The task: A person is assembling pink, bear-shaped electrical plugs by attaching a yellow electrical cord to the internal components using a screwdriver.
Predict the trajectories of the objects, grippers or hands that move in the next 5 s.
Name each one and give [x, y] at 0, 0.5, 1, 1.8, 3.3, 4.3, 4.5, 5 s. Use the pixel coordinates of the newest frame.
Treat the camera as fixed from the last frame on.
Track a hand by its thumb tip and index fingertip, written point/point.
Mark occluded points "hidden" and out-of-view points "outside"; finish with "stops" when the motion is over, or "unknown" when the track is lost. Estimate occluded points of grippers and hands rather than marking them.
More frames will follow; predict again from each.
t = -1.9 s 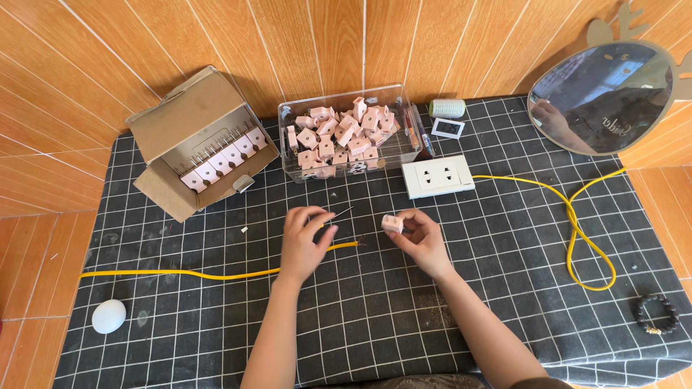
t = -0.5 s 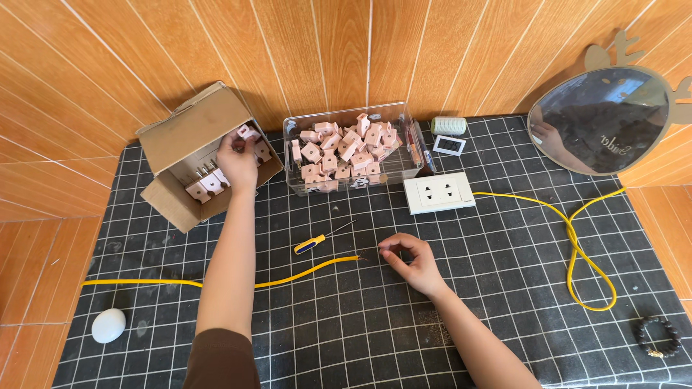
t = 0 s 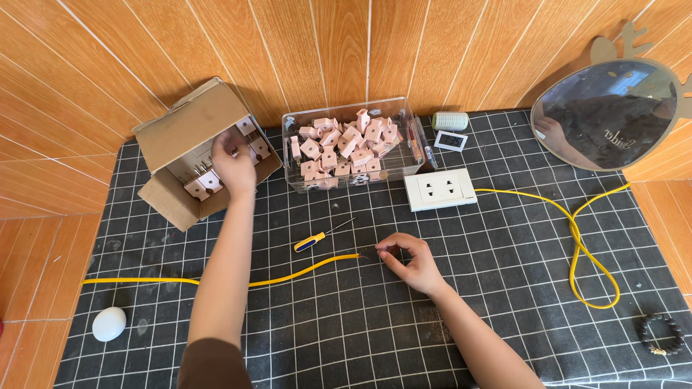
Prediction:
pink bear-shaped plug body: hidden hidden hidden [406, 204] [413, 225] stops
yellow-handled screwdriver: [320, 237] [320, 237] [320, 237] [320, 237] [353, 246] [361, 240] stops
left hand: [240, 136]/[228, 121] [357, 153]/[367, 151] [407, 126]/[406, 128] [406, 210]/[409, 194] [355, 243]/[353, 233] [360, 247]/[365, 241] stops
right hand: [382, 253]/[377, 249] [384, 250]/[379, 247] [377, 255]/[372, 253] [411, 228]/[391, 219] [424, 231]/[407, 209] [429, 225]/[406, 211] [426, 228]/[406, 212] [416, 230]/[410, 213]

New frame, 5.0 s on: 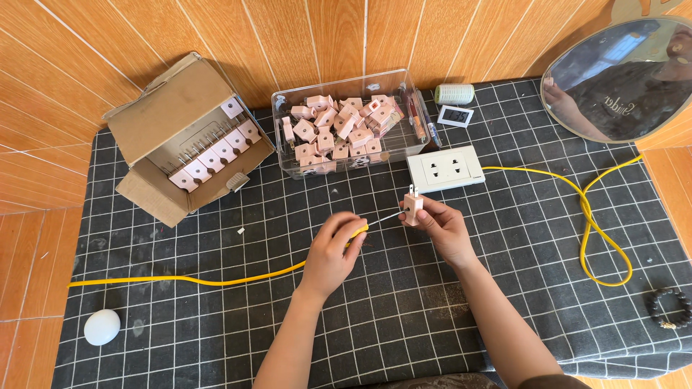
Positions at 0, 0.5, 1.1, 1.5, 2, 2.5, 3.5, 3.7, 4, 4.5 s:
left hand: [361, 231]/[365, 222] [356, 229]/[363, 226] [355, 231]/[358, 215] [356, 234]/[361, 220] [353, 228]/[359, 219] [351, 223]/[360, 223] [354, 229]/[355, 214] [348, 219]/[354, 218] [358, 230]/[358, 215] [350, 221]/[354, 224]
right hand: [419, 211]/[411, 192] [417, 216]/[415, 197] [411, 221]/[412, 198] [413, 218]/[412, 198] [413, 215]/[412, 197] [415, 212]/[414, 196] [408, 215]/[406, 198] stops

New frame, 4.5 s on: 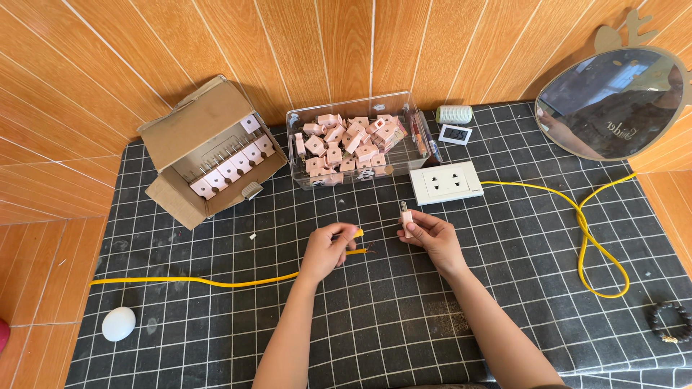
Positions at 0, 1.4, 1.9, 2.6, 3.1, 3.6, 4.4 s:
pink bear-shaped plug body: [407, 221] [428, 241] hidden hidden hidden hidden [428, 243]
yellow-handled screwdriver: [358, 232] [342, 226] stops
left hand: [354, 229]/[358, 232] [335, 221]/[341, 224] [334, 220]/[340, 223] [332, 219]/[339, 223] [331, 220]/[339, 223] [330, 219]/[338, 222] [331, 220]/[339, 216]
right hand: [406, 224]/[405, 210] [415, 247]/[413, 221] [387, 260]/[390, 227] [388, 250]/[386, 233] [389, 247]/[385, 233] [390, 248]/[386, 233] [419, 256]/[417, 235]

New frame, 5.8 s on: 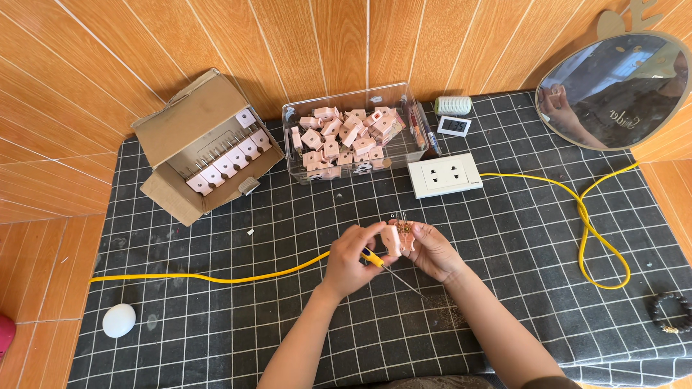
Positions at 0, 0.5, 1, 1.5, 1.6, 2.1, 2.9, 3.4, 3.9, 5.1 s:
pink bear-shaped plug body: [405, 238] [410, 231] [414, 228] [416, 228] [417, 227] [410, 240] [431, 218] stops
pink plug cover: [389, 240] [323, 209] stops
yellow-handled screwdriver: [376, 260] [324, 224] [321, 221] [320, 219] [320, 218] [319, 218] [318, 217] [336, 219] [358, 222] [365, 230]
metal plug prong: hidden hidden hidden hidden hidden [394, 252] [394, 252] [412, 219] [422, 205] [417, 219]
left hand: [389, 255]/[384, 224] [329, 227]/[314, 204] [329, 221]/[309, 198] [326, 219]/[309, 196] [325, 219]/[309, 196] [324, 219]/[309, 196] [323, 219]/[310, 196] [343, 223]/[334, 201] [358, 230]/[358, 216] [360, 231]/[367, 227]
right hand: [411, 222]/[391, 222] [418, 216]/[395, 218] [423, 213]/[397, 217] [425, 213]/[399, 216] [426, 212]/[400, 215] [399, 250]/[399, 228] [403, 251]/[400, 243] [415, 220]/[409, 214] [428, 207]/[420, 204] [419, 217]/[417, 213]

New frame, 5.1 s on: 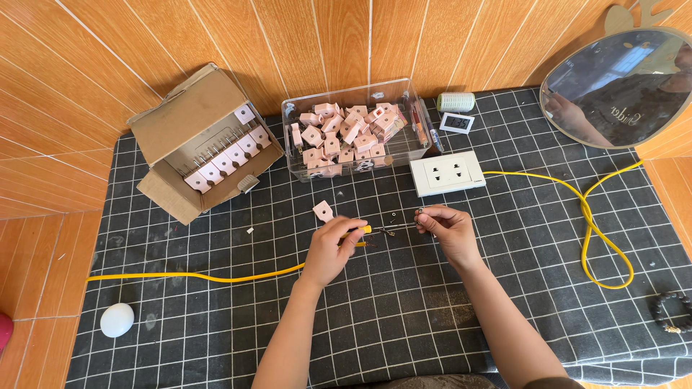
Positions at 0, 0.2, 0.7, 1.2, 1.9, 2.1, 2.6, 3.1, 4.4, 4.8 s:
yellow-handled screwdriver: [367, 229] [365, 231] [364, 229] [364, 233] [364, 232] [355, 230] [328, 216] [330, 217] [360, 228] [365, 230]
metal plug prong: [418, 217] [417, 218] [418, 216] [418, 215] [419, 215] [412, 216] [399, 232] hidden [406, 239] [406, 239]
metal plug prong: [387, 232] [387, 232] [387, 232] [387, 232] [387, 232] [387, 232] [387, 232] [383, 240] [419, 215] [419, 215]
left hand: [361, 230]/[368, 226] [363, 232]/[368, 225] [362, 229]/[367, 222] [359, 223]/[365, 230] [357, 225]/[364, 228] [344, 217]/[353, 228] [314, 206]/[329, 213] [316, 206]/[330, 214] [361, 232]/[365, 221] [360, 233]/[369, 226]
right hand: [421, 215]/[418, 211] [420, 215]/[418, 210] [418, 215]/[417, 210] [419, 214]/[418, 209] [419, 214]/[418, 209] [412, 220]/[412, 216] [406, 239]/[404, 232] [388, 244]/[389, 238] [423, 211]/[416, 207] [422, 213]/[415, 210]

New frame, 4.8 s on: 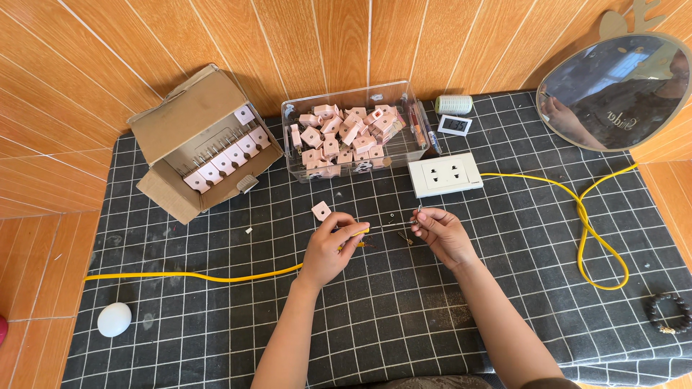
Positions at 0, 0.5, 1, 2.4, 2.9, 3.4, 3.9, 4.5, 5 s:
yellow-handled screwdriver: [364, 229] [363, 231] [363, 231] [358, 232] [344, 221] stops
yellow cord with stripped end: [227, 280] [227, 280] [227, 280] [227, 280] [227, 280] [228, 281] [228, 279] [242, 273] [245, 272]
metal plug prong: [417, 215] [416, 215] [415, 217] [416, 215] [430, 203] [432, 203] [430, 203] [410, 232] [402, 242]
left hand: [359, 232]/[368, 225] [363, 235]/[366, 222] [361, 234]/[367, 222] [352, 220]/[358, 227] [345, 225]/[345, 216] [354, 260]/[358, 246] [350, 251]/[354, 247] [383, 248]/[387, 248] [382, 253]/[388, 252]
right hand: [420, 214]/[414, 211] [418, 215]/[416, 211] [416, 216]/[416, 213] [418, 212]/[417, 210] [431, 204]/[429, 201] [431, 204]/[428, 202] [430, 207]/[429, 203] [414, 225]/[410, 223] [406, 235]/[401, 233]

